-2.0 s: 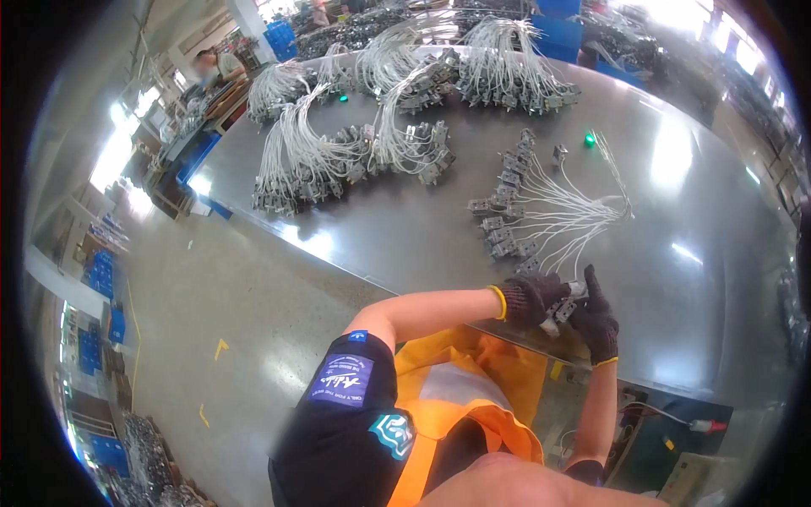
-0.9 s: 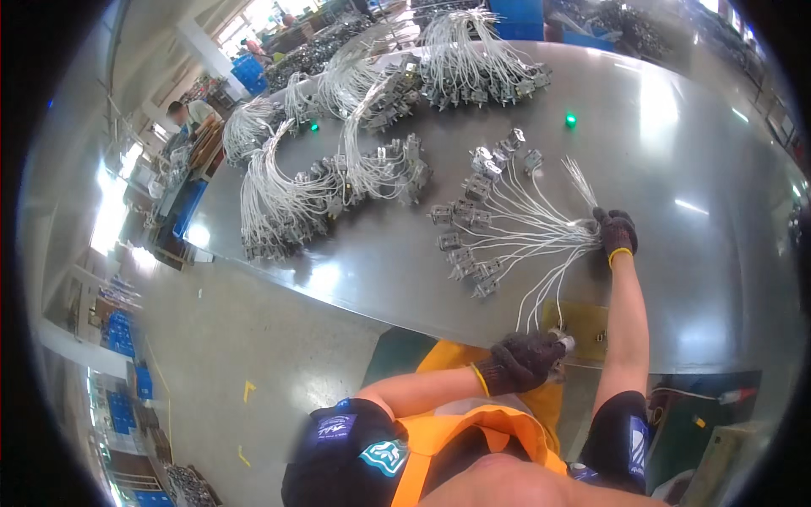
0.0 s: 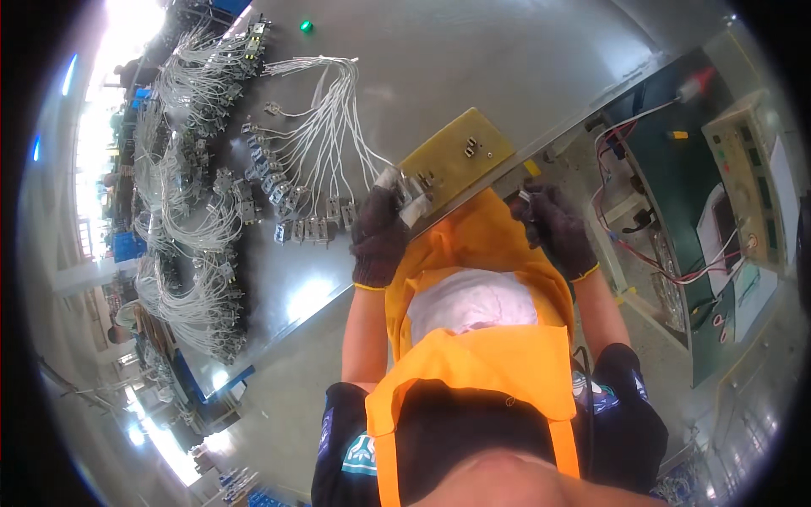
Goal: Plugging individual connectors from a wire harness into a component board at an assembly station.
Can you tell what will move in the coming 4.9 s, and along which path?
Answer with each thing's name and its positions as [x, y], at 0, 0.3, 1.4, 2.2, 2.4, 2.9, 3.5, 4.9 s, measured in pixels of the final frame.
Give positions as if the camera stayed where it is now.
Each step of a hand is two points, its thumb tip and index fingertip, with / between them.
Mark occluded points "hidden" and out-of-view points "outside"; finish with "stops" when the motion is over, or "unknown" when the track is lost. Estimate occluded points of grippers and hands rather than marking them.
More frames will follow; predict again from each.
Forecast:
small dark metal-tipped hand tool: [525, 198] [493, 196] hidden [452, 202] [440, 182] [465, 130] [455, 203] hidden
left hand: [416, 206]/[393, 174] [436, 191]/[411, 165] [450, 171]/[432, 162] [429, 207]/[414, 188] [427, 206]/[411, 184] [439, 197]/[420, 168] [437, 197]/[416, 162] [426, 186]/[415, 154]
right hand: [540, 197]/[526, 194] [504, 199]/[493, 195] [448, 209]/[447, 199] [469, 199]/[457, 201] [455, 182]/[445, 178] [476, 129]/[470, 123] [462, 209]/[455, 198] [445, 213]/[437, 204]

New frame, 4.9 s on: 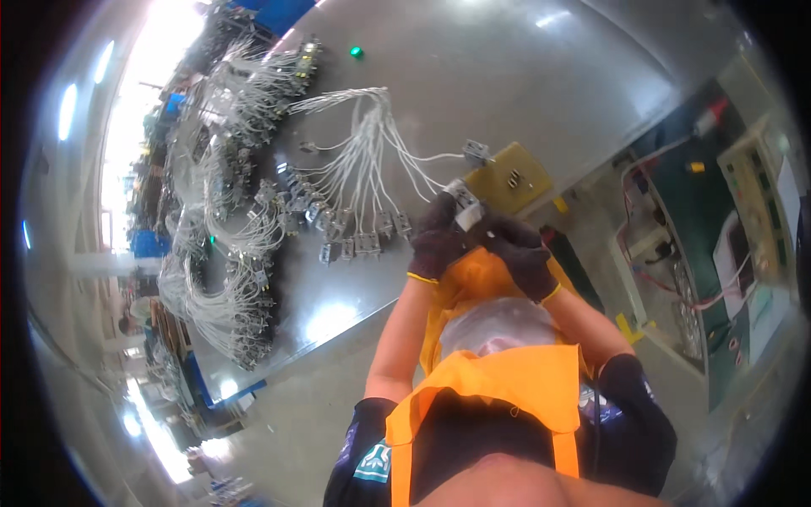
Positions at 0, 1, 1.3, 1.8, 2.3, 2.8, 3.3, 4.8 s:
small dark metal-tipped hand tool: hidden [509, 170] [493, 184] [495, 198] [505, 220] hidden hidden hidden
left hand: [471, 213]/[462, 183] [461, 218]/[445, 191] [472, 209]/[459, 181] [470, 207]/[459, 180] [463, 206]/[456, 179] [482, 208]/[477, 183] [494, 217]/[484, 186] [492, 209]/[480, 185]
right hand: [486, 239]/[480, 230] [507, 195]/[504, 184] [502, 202]/[496, 183] [502, 200]/[495, 194] [513, 220]/[504, 219] [494, 241]/[488, 224] stops

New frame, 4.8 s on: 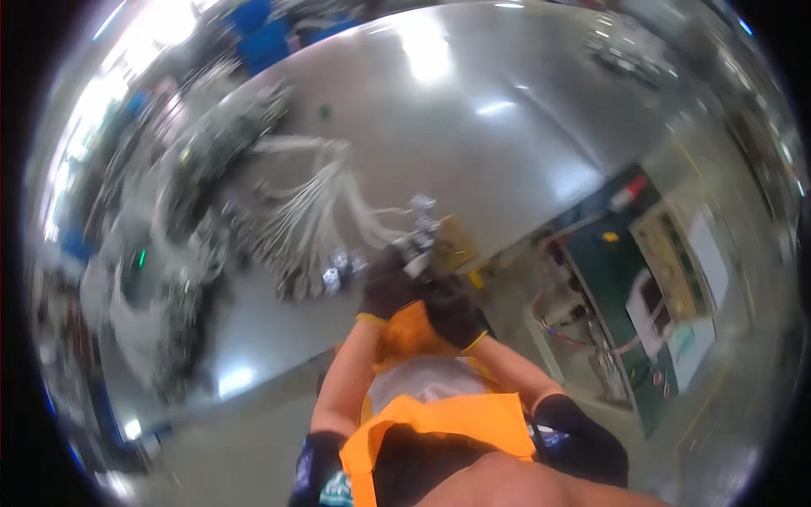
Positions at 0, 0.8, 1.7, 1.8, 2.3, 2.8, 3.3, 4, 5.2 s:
fanned white wire harness with metal connectors: [326, 213] [314, 214] [319, 209] [308, 213] [320, 234] [331, 233] [331, 227] stops
small dark metal-tipped hand tool: hidden [391, 310] hidden hidden hidden hidden hidden [423, 282] hidden
left hand: [424, 270]/[416, 248] [349, 295]/[325, 250] [379, 268]/[375, 255] [383, 268]/[378, 256] [413, 275]/[404, 253] [417, 293]/[406, 266] [392, 275]/[384, 250] [410, 276]/[398, 254] [393, 273]/[383, 245]
right hand: [421, 294]/[417, 288] [404, 304]/[396, 303] [355, 212]/[348, 201] [318, 185]/[318, 176] [320, 188]/[323, 183] [393, 270]/[379, 275] [440, 245]/[432, 240] [415, 290]/[412, 280] [421, 263]/[409, 254]

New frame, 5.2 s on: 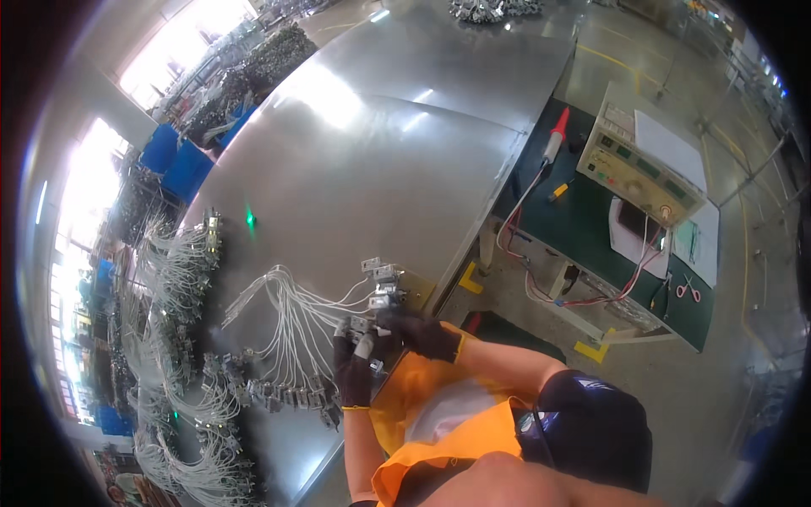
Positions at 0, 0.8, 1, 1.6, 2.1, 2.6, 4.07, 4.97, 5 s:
fanned white wire harness with metal connectors: [297, 331] [299, 326] [303, 324] [310, 318] [307, 318] [306, 326] [300, 315] stops
small dark metal-tipped hand tool: hidden hidden [420, 315] [413, 325] [408, 332] [403, 338] [415, 315] [401, 348] [400, 349]
left hand: [370, 342]/[351, 321] [384, 345]/[362, 322] [376, 338]/[356, 316] [385, 322]/[374, 311] [384, 321]/[374, 309] [398, 402]/[356, 365] [385, 340]/[360, 325] [379, 347]/[358, 323] [378, 346]/[358, 323]
right hand: [390, 320]/[377, 318] [405, 283]/[400, 269] [424, 319]/[422, 311] [407, 342]/[398, 335] [405, 339]/[405, 349] [412, 338]/[403, 330] [420, 306]/[411, 309] [398, 356]/[387, 342] [397, 355]/[386, 341]

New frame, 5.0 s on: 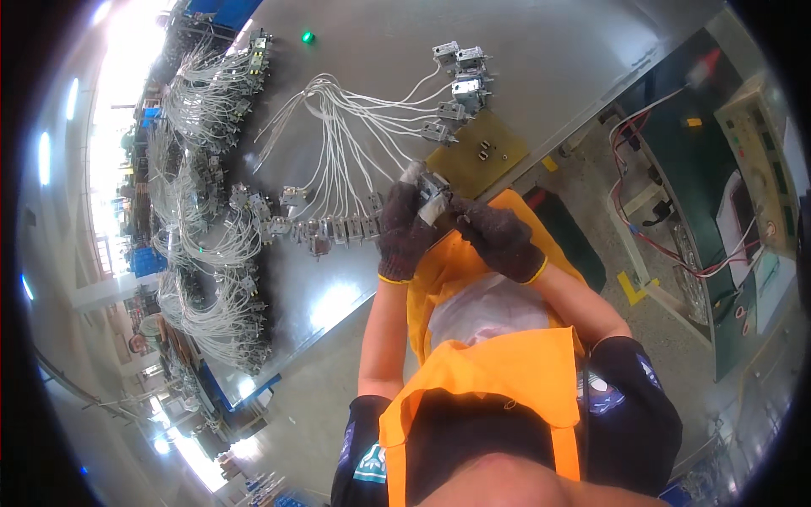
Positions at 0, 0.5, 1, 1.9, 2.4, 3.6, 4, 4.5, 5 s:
left hand: [435, 203]/[418, 169] [454, 193]/[435, 165] [442, 196]/[410, 169] [450, 202]/[423, 169] [446, 201]/[429, 171] [456, 194]/[429, 164] [426, 198]/[408, 175] [448, 186]/[430, 160] [448, 186]/[434, 158]
right hand: [457, 224]/[448, 203] [460, 215]/[450, 207] [484, 213]/[471, 206] [480, 221]/[472, 209] [461, 225]/[452, 205] [479, 196]/[472, 208] [474, 171]/[460, 157] [465, 213]/[457, 206] [461, 215]/[456, 200]

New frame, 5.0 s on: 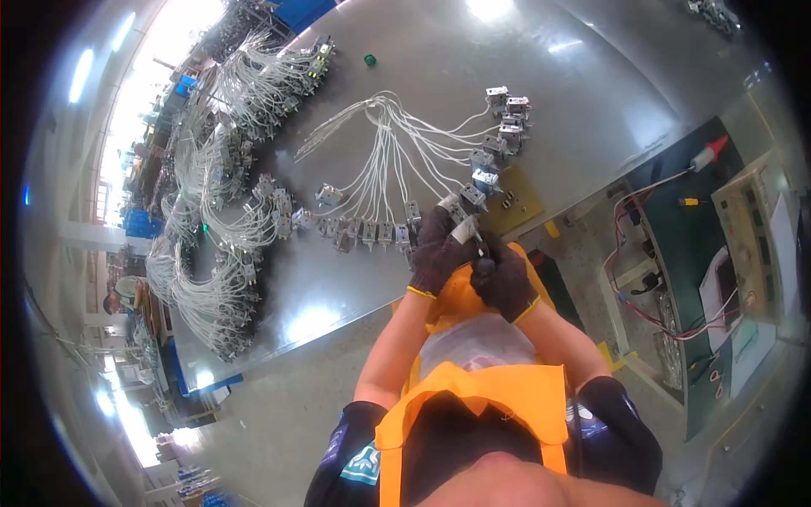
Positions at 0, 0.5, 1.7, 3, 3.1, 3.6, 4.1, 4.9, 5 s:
fanned white wire harness with metal connectors: [398, 155] [399, 158] [415, 159] [421, 159] [419, 158] [409, 167] [419, 163] [418, 145] [417, 141]
small dark metal-tipped hand tool: [483, 253] hidden [500, 235] hidden hidden [509, 257] [478, 249] hidden hidden
left hand: [470, 224]/[462, 198] [423, 225]/[414, 195] [470, 223]/[450, 198] [478, 210]/[463, 197] [481, 211]/[460, 198] [415, 234]/[370, 183] [469, 283]/[465, 246] [453, 247]/[438, 214] [445, 228]/[434, 200]
right hand: [477, 252]/[474, 238] [423, 289]/[415, 273] [508, 244]/[501, 234] [480, 251]/[474, 244] [476, 262]/[467, 255] [518, 248]/[510, 261] [486, 256]/[480, 244] [494, 186]/[488, 180] [510, 160]/[506, 155]

